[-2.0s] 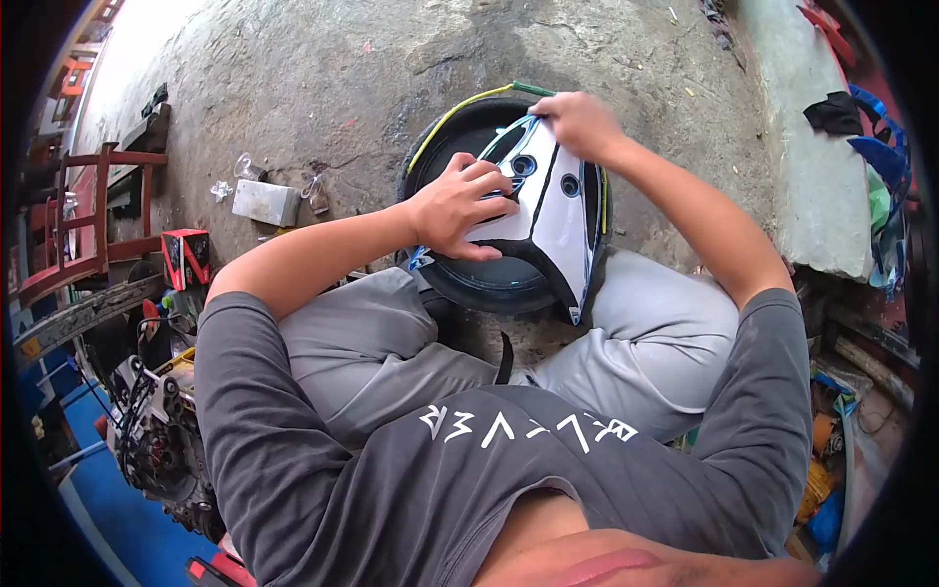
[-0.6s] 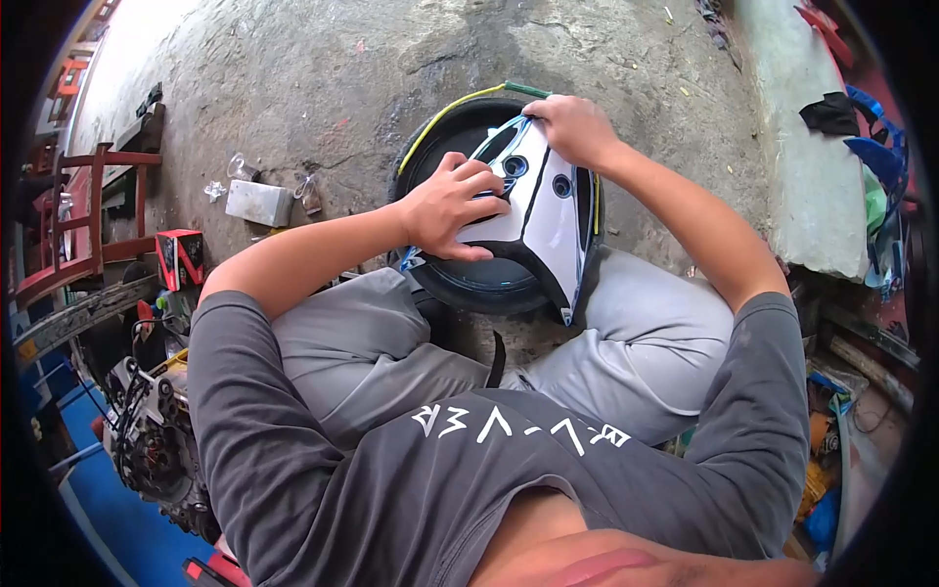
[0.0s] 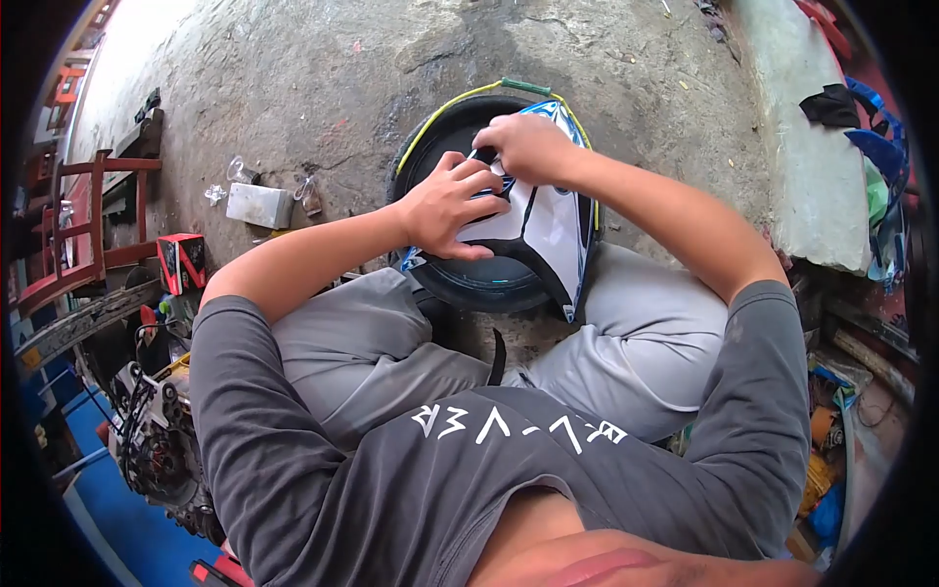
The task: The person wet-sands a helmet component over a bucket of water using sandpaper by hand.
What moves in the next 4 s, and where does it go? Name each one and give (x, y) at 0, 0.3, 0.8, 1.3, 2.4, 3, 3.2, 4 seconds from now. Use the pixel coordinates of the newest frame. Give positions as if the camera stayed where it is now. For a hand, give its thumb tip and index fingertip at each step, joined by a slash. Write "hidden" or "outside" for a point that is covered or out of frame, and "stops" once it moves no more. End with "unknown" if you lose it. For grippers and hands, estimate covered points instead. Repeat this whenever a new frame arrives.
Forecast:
small piece of sandpaper: (484, 151) (498, 138) (486, 146) (482, 149) (489, 156) (485, 154) (491, 151) (493, 139)
right hand: (502, 151)/(482, 142) (516, 137)/(497, 132) (504, 146)/(484, 142) (496, 149)/(478, 142) (503, 161)/(485, 149) (499, 154)/(481, 147) (507, 155)/(490, 146) (509, 142)/(493, 139)

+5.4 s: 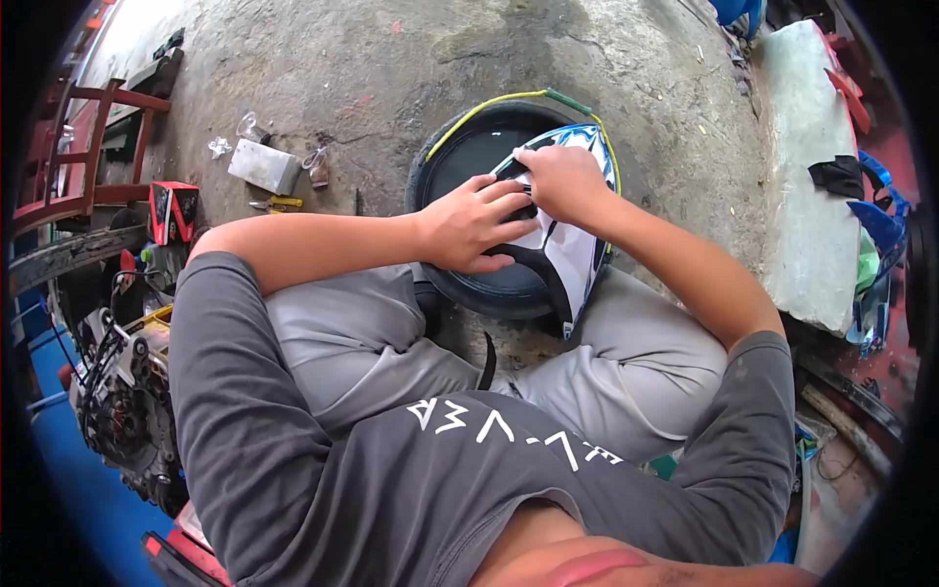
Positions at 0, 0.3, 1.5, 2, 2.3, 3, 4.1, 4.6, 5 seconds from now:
small piece of sandpaper: (521, 161) (523, 161) (546, 137) (513, 164) (523, 150) (537, 146) (533, 145) (544, 139) (532, 148)
right hand: (532, 175)/(521, 157) (538, 172)/(521, 153) (557, 147)/(539, 134) (536, 165)/(510, 155) (540, 156)/(519, 143) (552, 153)/(530, 140) (554, 155)/(531, 137) (562, 150)/(539, 131) (552, 161)/(530, 140)

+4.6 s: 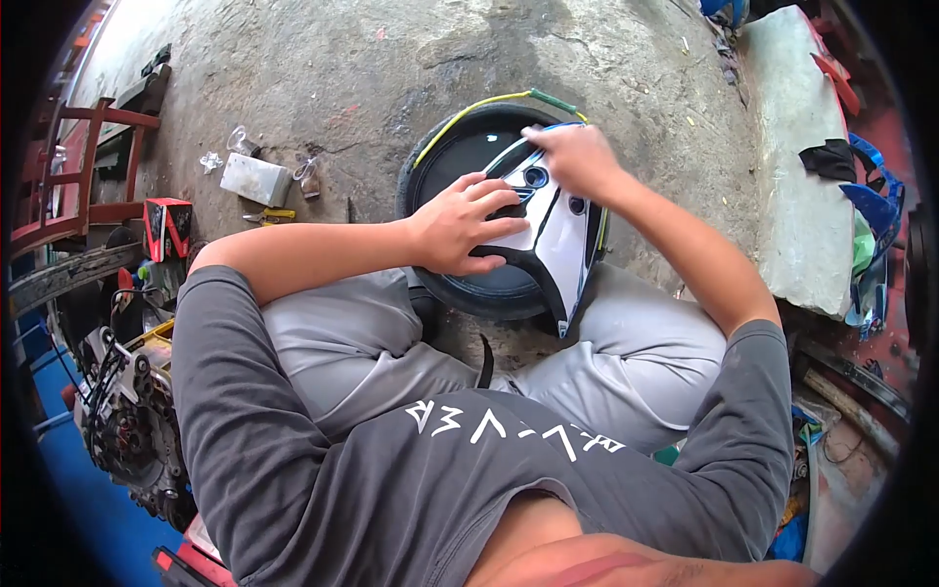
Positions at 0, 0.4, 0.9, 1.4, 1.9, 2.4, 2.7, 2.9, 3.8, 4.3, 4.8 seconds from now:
small piece of sandpaper: (530, 139) (518, 150) (515, 160) (529, 145) (528, 146) (518, 157) (528, 149) (543, 139) (525, 153) (524, 154) (544, 140)
left hand: (493, 259)/(528, 225) (493, 262)/(527, 226) (479, 274)/(520, 234) (486, 273)/(525, 233) stops
right hand: (548, 150)/(525, 132) (539, 161)/(516, 142) (538, 171)/(512, 152) (544, 156)/(523, 137) (547, 157)/(522, 138) (542, 167)/(517, 146) (546, 159)/(520, 136) (559, 148)/(537, 129) (549, 164)/(523, 144) (545, 168)/(521, 148) (560, 150)/(537, 131)

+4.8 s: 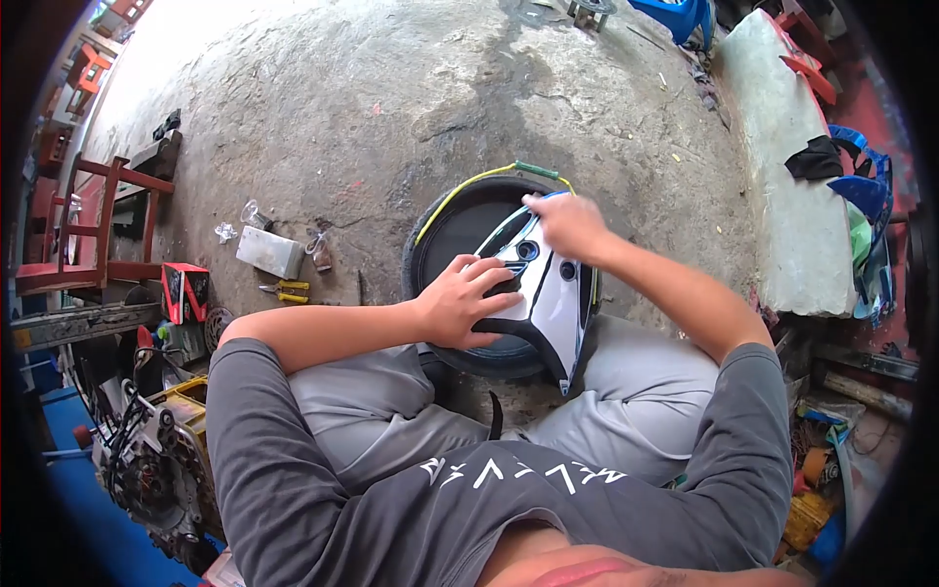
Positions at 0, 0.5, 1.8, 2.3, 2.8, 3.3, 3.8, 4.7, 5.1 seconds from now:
small piece of sandpaper: (531, 207) (534, 205) (516, 226) (531, 206) (529, 206) (523, 218) (526, 213) (521, 219) (514, 223)
right hand: (547, 215)/(524, 199) (551, 214)/(530, 197) (537, 236)/(512, 220) (547, 221)/(524, 201) (543, 215)/(527, 196) (543, 226)/(521, 206) (543, 226)/(523, 208) (540, 229)/(519, 212) (539, 228)/(516, 210)

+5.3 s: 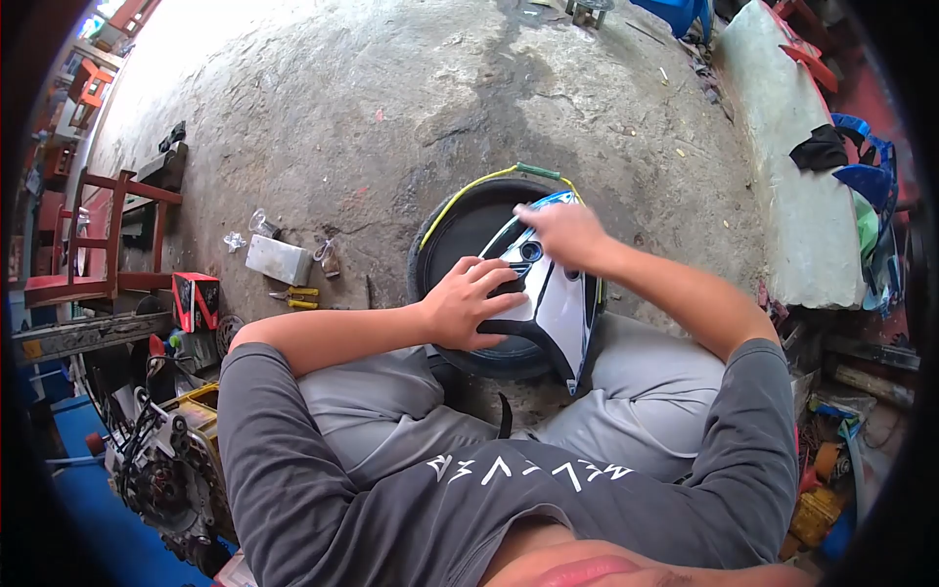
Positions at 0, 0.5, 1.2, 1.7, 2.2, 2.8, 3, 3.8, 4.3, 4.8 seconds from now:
small piece of sandpaper: (524, 219) (530, 208) (538, 204) (522, 220) (529, 210) (521, 218) (524, 223) (533, 207) (513, 227) (533, 207)

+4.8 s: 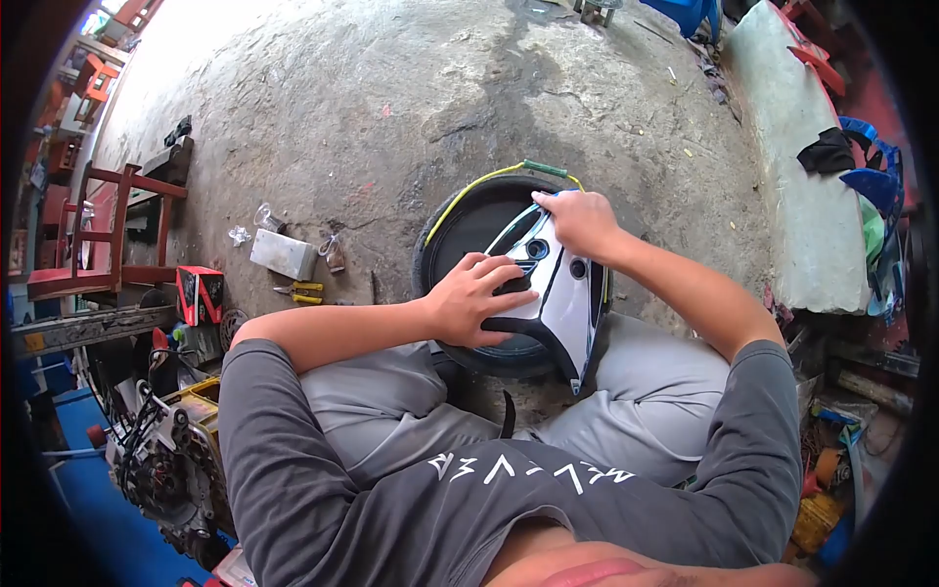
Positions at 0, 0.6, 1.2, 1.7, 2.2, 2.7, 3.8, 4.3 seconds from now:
small piece of sandpaper: (540, 204) (533, 208) (521, 222) (540, 202) (516, 230) (531, 211) stops
right hand: (556, 219)/(532, 198) (552, 218)/(530, 198) (545, 231)/(522, 211) (557, 213)/(537, 195) (542, 235)/(520, 216) (550, 223)/(527, 204) stops

